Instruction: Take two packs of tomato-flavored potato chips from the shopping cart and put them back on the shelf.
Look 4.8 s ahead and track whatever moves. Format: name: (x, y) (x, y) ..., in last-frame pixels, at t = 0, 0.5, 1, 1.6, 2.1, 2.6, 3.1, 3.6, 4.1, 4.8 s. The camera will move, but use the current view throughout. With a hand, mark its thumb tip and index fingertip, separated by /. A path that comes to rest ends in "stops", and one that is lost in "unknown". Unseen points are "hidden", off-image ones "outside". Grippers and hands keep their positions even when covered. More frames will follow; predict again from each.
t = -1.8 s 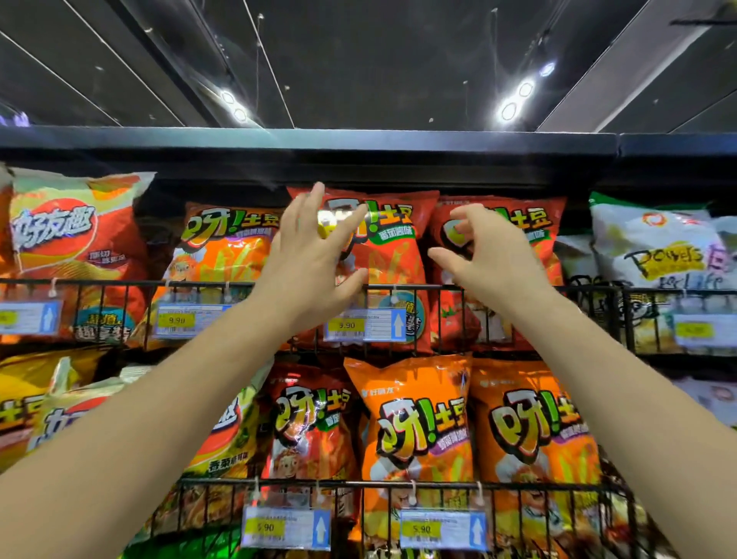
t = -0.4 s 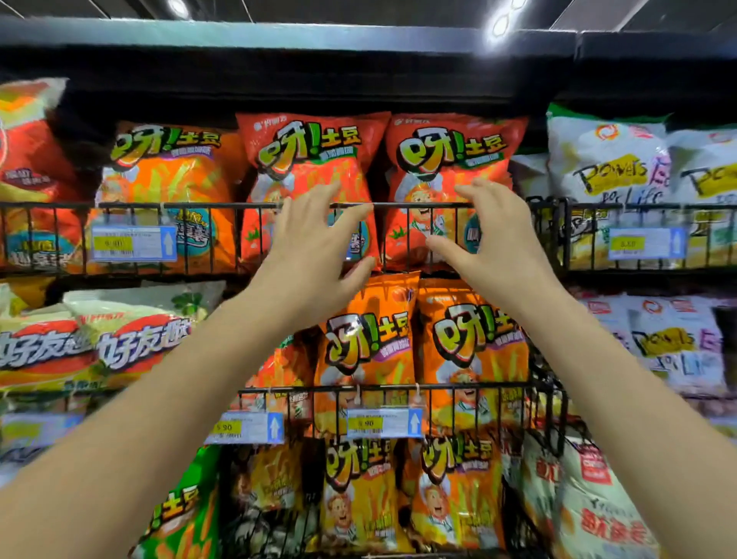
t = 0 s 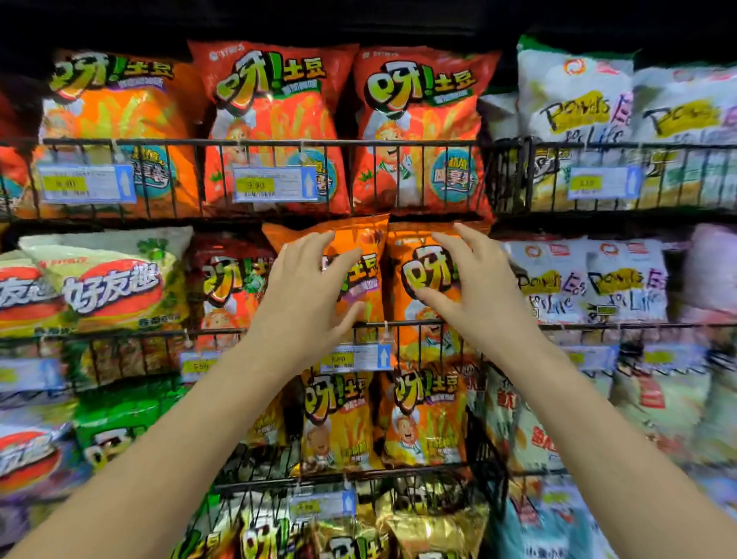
left hand: (359, 305)/(352, 251) (340, 298)/(346, 244) (334, 308)/(351, 250) (414, 365)/(408, 313) (631, 369)/(602, 314) outside outside outside outside outside
right hand: (419, 286)/(438, 231) (431, 303)/(449, 241) (432, 303)/(452, 244) (479, 365)/(490, 315) (728, 392)/(720, 330) outside outside outside outside outside

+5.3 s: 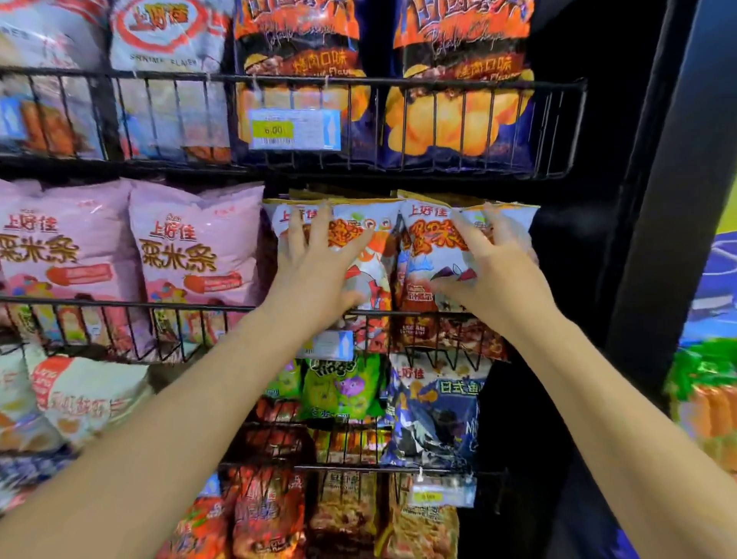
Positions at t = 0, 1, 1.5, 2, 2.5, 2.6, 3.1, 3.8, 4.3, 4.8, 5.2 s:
yellow Oishi prawn crackers bag: (423, 524) (423, 524) (423, 524) (423, 524) (423, 524) (423, 524) (423, 524) (428, 499) (422, 497) stops
left hand: (363, 288)/(370, 221) (358, 340)/(360, 291) (353, 466)/(354, 418) (314, 456)/(316, 415) (344, 525)/(353, 487) (363, 554)/(369, 515) outside/(396, 535) (416, 548)/(387, 507) (415, 551)/(391, 513) (412, 544)/(386, 511) (413, 540)/(388, 503)
right hand: (430, 283)/(459, 209) (445, 335)/(453, 283) (448, 460)/(444, 404) (431, 441)/(431, 383) (428, 480)/(435, 437) (430, 511)/(434, 469) outside/(450, 532) (427, 534)/(459, 516) (426, 526)/(450, 506) (423, 524)/(439, 497) (427, 521)/(445, 495)

